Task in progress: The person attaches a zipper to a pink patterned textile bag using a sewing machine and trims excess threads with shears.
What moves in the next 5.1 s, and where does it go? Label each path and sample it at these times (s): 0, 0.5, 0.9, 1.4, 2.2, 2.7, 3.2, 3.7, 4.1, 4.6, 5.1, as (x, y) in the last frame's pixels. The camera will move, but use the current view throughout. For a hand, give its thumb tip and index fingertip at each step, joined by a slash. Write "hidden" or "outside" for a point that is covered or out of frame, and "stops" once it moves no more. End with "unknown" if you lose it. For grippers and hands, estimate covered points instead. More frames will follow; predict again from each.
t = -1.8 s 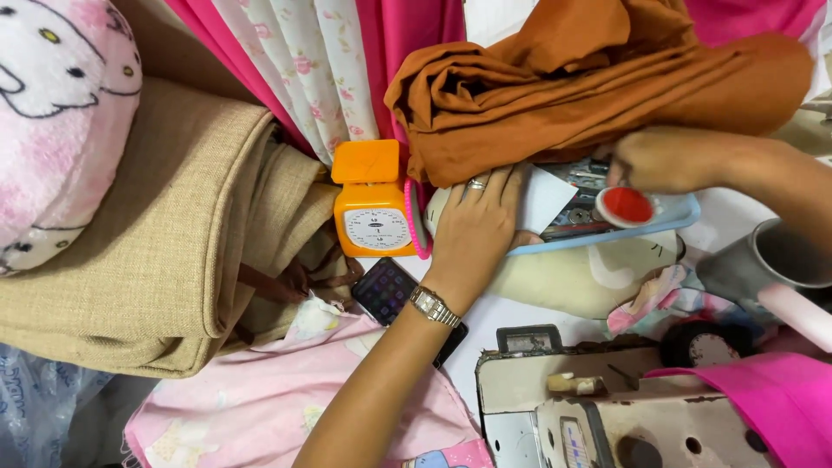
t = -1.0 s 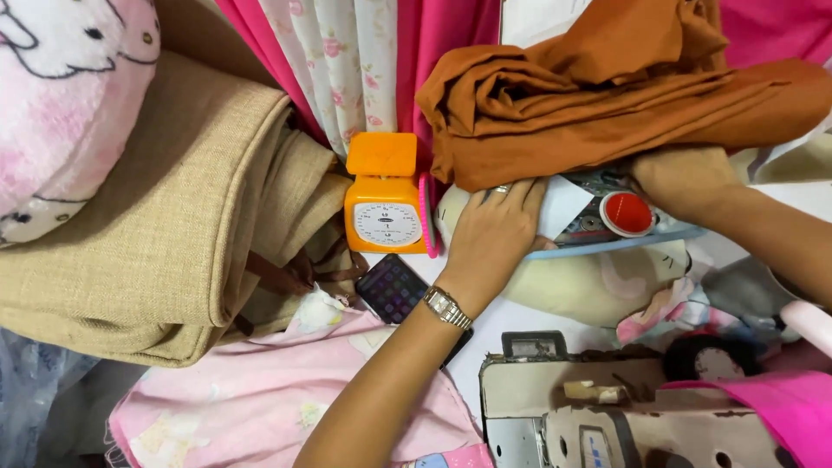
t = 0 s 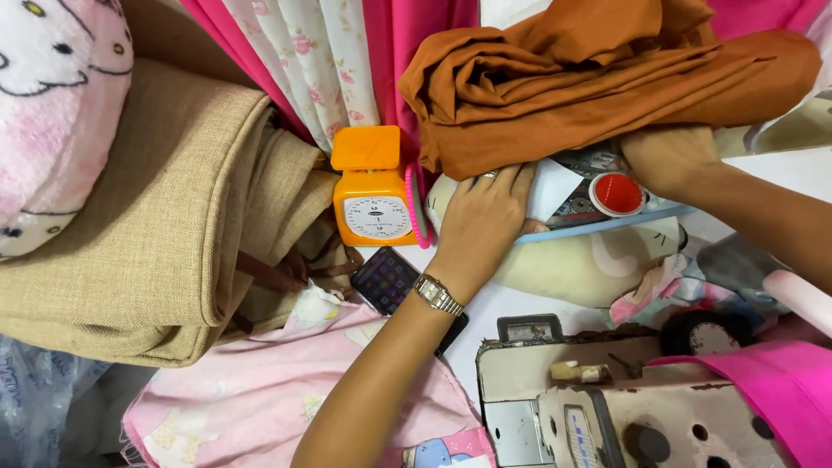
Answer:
pink patterned fabric bag with white zipper: (279, 400) (279, 400) (279, 400) (279, 400) (279, 400) (279, 400) (279, 400) (279, 400) outside outside outside
left hand: (549, 231)/(528, 165) (548, 230)/(534, 152) (550, 228)/(544, 152) (538, 215)/(568, 179) (528, 210)/(553, 163) (523, 217)/(550, 174) outside outside outside outside outside
right hand: (631, 148)/(631, 151) (621, 162)/(630, 159) (597, 171)/(619, 170) (606, 200)/(639, 205) (570, 215)/(569, 209) (582, 213)/(588, 208) unknown

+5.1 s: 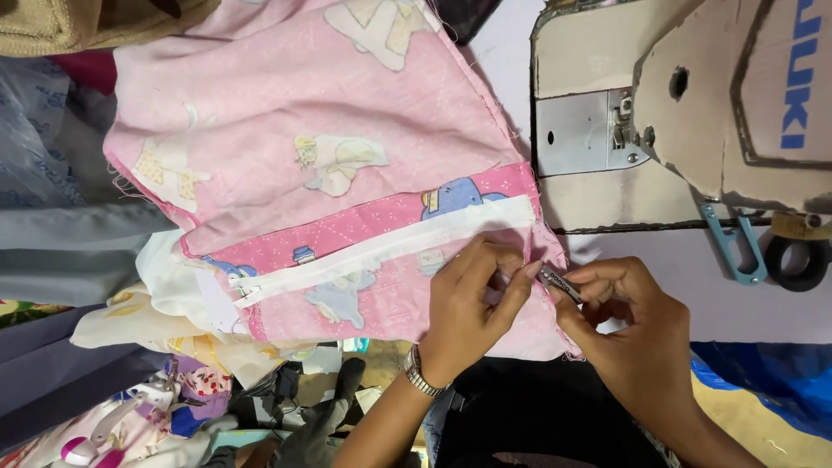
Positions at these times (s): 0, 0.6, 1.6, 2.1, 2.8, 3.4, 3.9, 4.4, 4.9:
pink patterned fabric bag with white zipper: (345, 198) (341, 197) (359, 166) (339, 174) (327, 189) (336, 197) (342, 200) stops
metal razor blade: (559, 282) (581, 289) (575, 304) (568, 294) (550, 290) (548, 288) (552, 291) stops
left hand: (534, 263)/(514, 276) (531, 263)/(525, 256) (535, 270)/(528, 276) (528, 272)/(532, 279) (520, 282)/(522, 290) (499, 283)/(537, 294) (484, 281)/(549, 294) (489, 282)/(546, 295) (460, 295)/(456, 276)
right hand: (559, 302)/(574, 282) (582, 303)/(594, 287) (572, 317)/(596, 327) (563, 306)/(586, 310) (546, 300)/(560, 302) (547, 301)/(557, 299) (549, 304)/(554, 298) (552, 304)/(556, 296) (560, 308)/(569, 306)

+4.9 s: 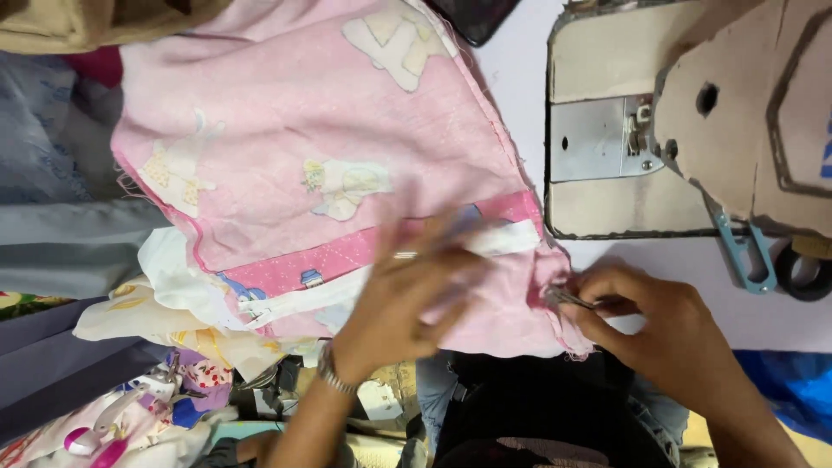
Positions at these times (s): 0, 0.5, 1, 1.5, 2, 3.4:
pink patterned fabric bag with white zipper: (354, 208) (361, 167) (353, 186) (351, 187) (348, 188) (344, 192)
metal razor blade: (567, 298) (561, 277) (569, 259) (519, 280) (503, 269) (498, 278)
left hand: (471, 299)/(468, 280) (364, 150)/(327, 77) (509, 253)/(468, 249) (469, 260)/(475, 261) (460, 271)/(467, 269) (441, 285)/(456, 283)
right hand: (569, 313)/(578, 310) (566, 292)/(565, 293) (573, 274)/(566, 276) (524, 290)/(536, 301) (509, 277)/(518, 290) (503, 288)/(509, 294)

